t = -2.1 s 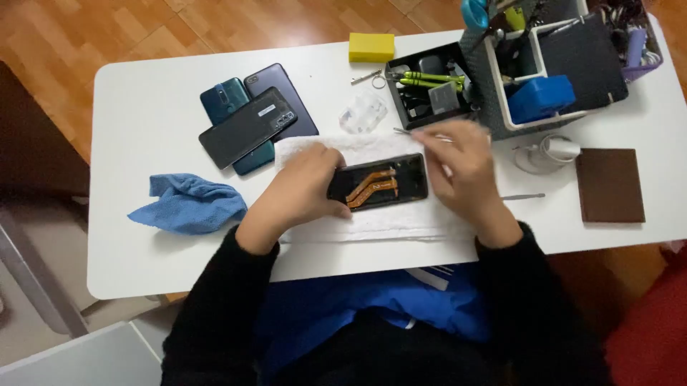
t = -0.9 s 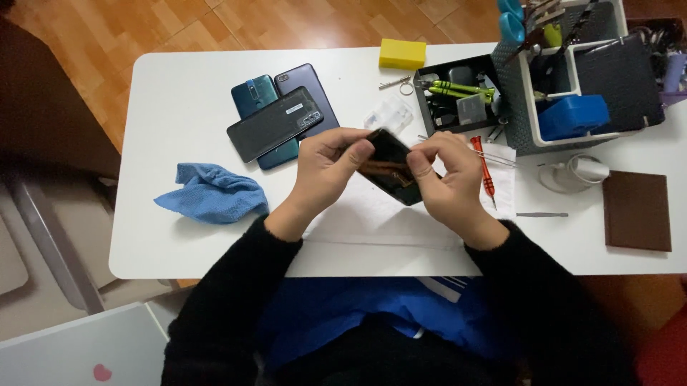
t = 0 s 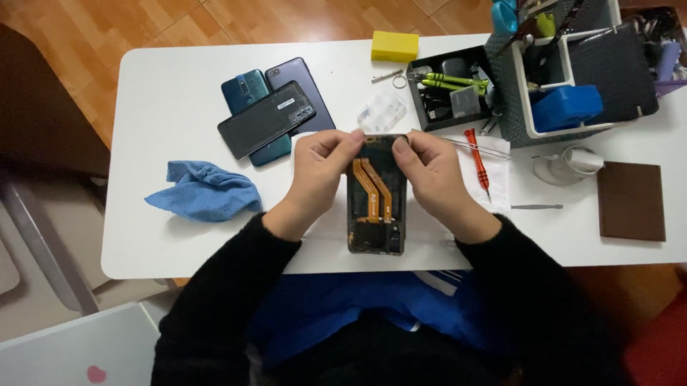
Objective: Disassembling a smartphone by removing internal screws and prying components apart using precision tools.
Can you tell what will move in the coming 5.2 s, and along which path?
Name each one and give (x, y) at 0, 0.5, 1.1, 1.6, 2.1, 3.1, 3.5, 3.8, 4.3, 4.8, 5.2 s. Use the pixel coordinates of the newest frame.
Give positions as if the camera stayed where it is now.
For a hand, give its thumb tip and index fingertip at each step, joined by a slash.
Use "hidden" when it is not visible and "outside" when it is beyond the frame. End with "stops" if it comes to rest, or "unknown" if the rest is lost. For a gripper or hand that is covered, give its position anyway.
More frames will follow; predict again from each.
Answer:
opened black smartphone with orange flex cables: (377, 194) (350, 153) (353, 171) (355, 172) (359, 194) (372, 189) (388, 187) (390, 184) (388, 175) (393, 172) (394, 166)
left hand: (363, 131)/(367, 146) (328, 101)/(335, 122) (349, 120)/(356, 135) (354, 122)/(361, 138) (372, 144)/(372, 159) (387, 150)/(388, 163) (376, 159)/(372, 190) (366, 149)/(367, 186) (354, 137)/(372, 162) (355, 146)/(374, 158) (393, 176)/(375, 104)
right hand: (395, 139)/(389, 165) (371, 213)/(380, 179) (380, 195)/(382, 198) (381, 197)/(381, 199) (366, 220)/(367, 218) (381, 195)/(379, 191) (397, 155)/(396, 157) (408, 145)/(398, 145) (403, 159)/(397, 152) (407, 163)/(407, 159) (391, 175)/(398, 172)

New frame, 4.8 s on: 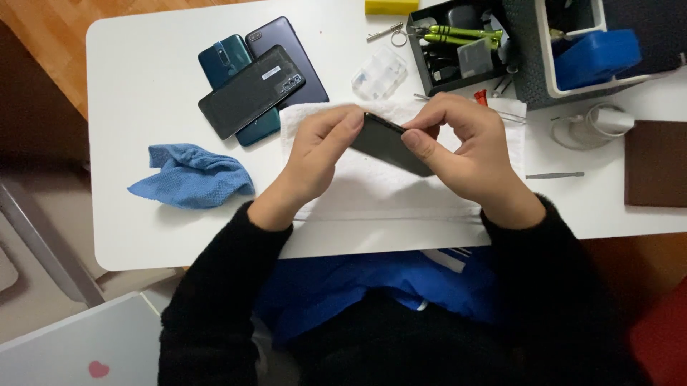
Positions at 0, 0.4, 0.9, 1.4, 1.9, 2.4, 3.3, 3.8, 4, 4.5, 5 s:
opened black smartphone with orange flex cables: (391, 145) (391, 138) (392, 141) (387, 152) (389, 153) (388, 154) (376, 159) (373, 156) (373, 157) (382, 168) (386, 171)
left hand: (346, 116)/(369, 129) (389, 151)/(366, 65) (410, 170)/(358, 66) (394, 165)/(357, 62) (394, 149)/(361, 72) (390, 151)/(369, 87) (383, 159)/(371, 92) (381, 149)/(370, 89) (381, 149)/(369, 98) (381, 151)/(384, 80) (387, 157)/(389, 82)
right hand: (406, 134)/(406, 130) (388, 149)/(396, 144) (396, 142)/(397, 148) (394, 155)/(392, 142) (405, 148)/(393, 143) (404, 154)/(395, 143) (393, 166)/(374, 121) (393, 151)/(379, 117) (394, 151)/(382, 118) (396, 152)/(393, 101) (405, 165)/(388, 104)

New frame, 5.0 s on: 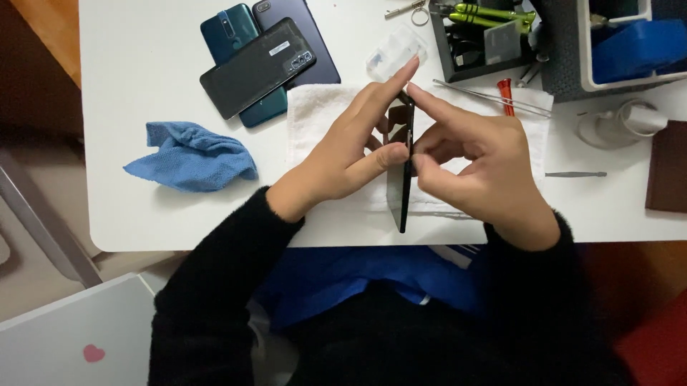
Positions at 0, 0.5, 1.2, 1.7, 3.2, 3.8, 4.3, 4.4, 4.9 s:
opened black smartphone with orange flex cables: (403, 163) (396, 154) (379, 148) (383, 158) (388, 176) (379, 169) stops
left hand: (406, 149)/(413, 65) (406, 140)/(402, 61) (374, 122)/(370, 78) (386, 129)/(386, 95) (419, 155)/(397, 117) (414, 127)/(400, 106) (410, 129)/(397, 108) (409, 127)/(398, 108) (407, 124)/(395, 110)
right hand: (423, 158)/(410, 90) (419, 172)/(405, 86) (408, 150)/(396, 119) (411, 140)/(412, 98) (429, 130)/(413, 114) (415, 116)/(404, 103) (412, 115)/(403, 100) (411, 116)/(401, 98) (404, 110)/(395, 102)

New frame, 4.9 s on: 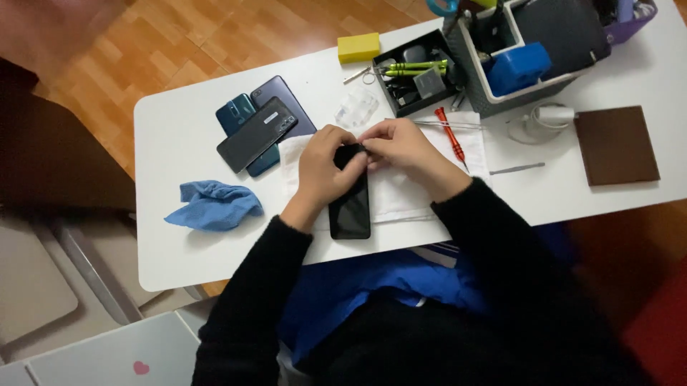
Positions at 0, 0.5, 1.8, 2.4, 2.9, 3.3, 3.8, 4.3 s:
left hand: (364, 152)/(354, 144) (347, 139)/(351, 146) (353, 141)/(349, 148) (337, 139)/(340, 149) stops
right hand: (365, 144)/(359, 140) (363, 161)/(353, 146) (360, 162)/(352, 147) (349, 167)/(340, 146) stops

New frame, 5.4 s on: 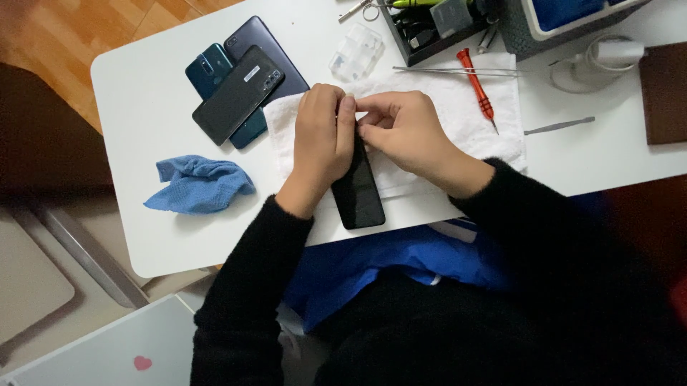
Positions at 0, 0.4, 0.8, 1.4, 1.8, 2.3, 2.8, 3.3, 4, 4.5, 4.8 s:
opened black smartphone with orange flex cables: (353, 172) (356, 172) (357, 173) (316, 151) (311, 143) (336, 113) (336, 118) (344, 120) (351, 107) (359, 109) (374, 108)
left hand: (351, 98)/(347, 109) (352, 99)/(348, 106) (349, 99)/(347, 114) (260, 140)/(286, 127) (273, 148)/(288, 125) (310, 108)/(305, 103) (318, 109)/(326, 111) (325, 112)/(330, 112) (350, 108)/(326, 68) (353, 106)/(321, 67) (362, 111)/(334, 71)
right hand: (363, 131)/(349, 108) (364, 132)/(352, 110) (364, 131)/(350, 109) (337, 171)/(328, 149) (351, 161)/(342, 151) (372, 111)/(366, 110) (351, 118)/(343, 112) (355, 116)/(349, 110) (363, 107)/(361, 98) (377, 89)/(369, 70) (388, 90)/(374, 72)

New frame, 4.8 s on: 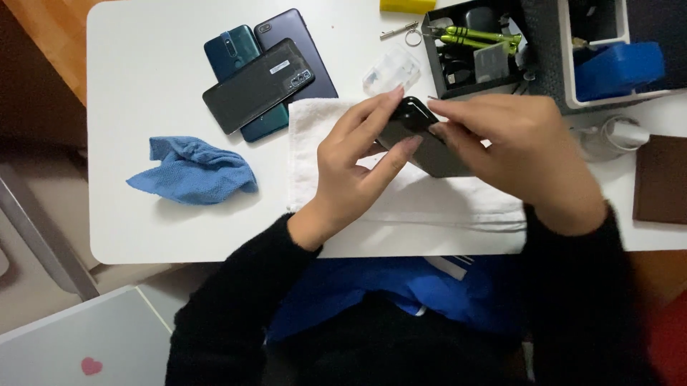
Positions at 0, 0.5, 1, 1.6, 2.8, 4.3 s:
opened black smartphone with orange flex cables: (425, 140) (435, 150) (419, 150) (427, 154) (420, 157) (427, 163)
left hand: (412, 140)/(399, 95) (407, 141)/(404, 103) (397, 136)/(394, 108) (400, 137)/(402, 112) (396, 137)/(398, 119) (401, 148)/(406, 129)
right hand: (440, 125)/(431, 105) (436, 133)/(443, 138) (431, 129)/(419, 117) (439, 135)/(424, 134) (440, 137)/(427, 145) (444, 143)/(447, 159)

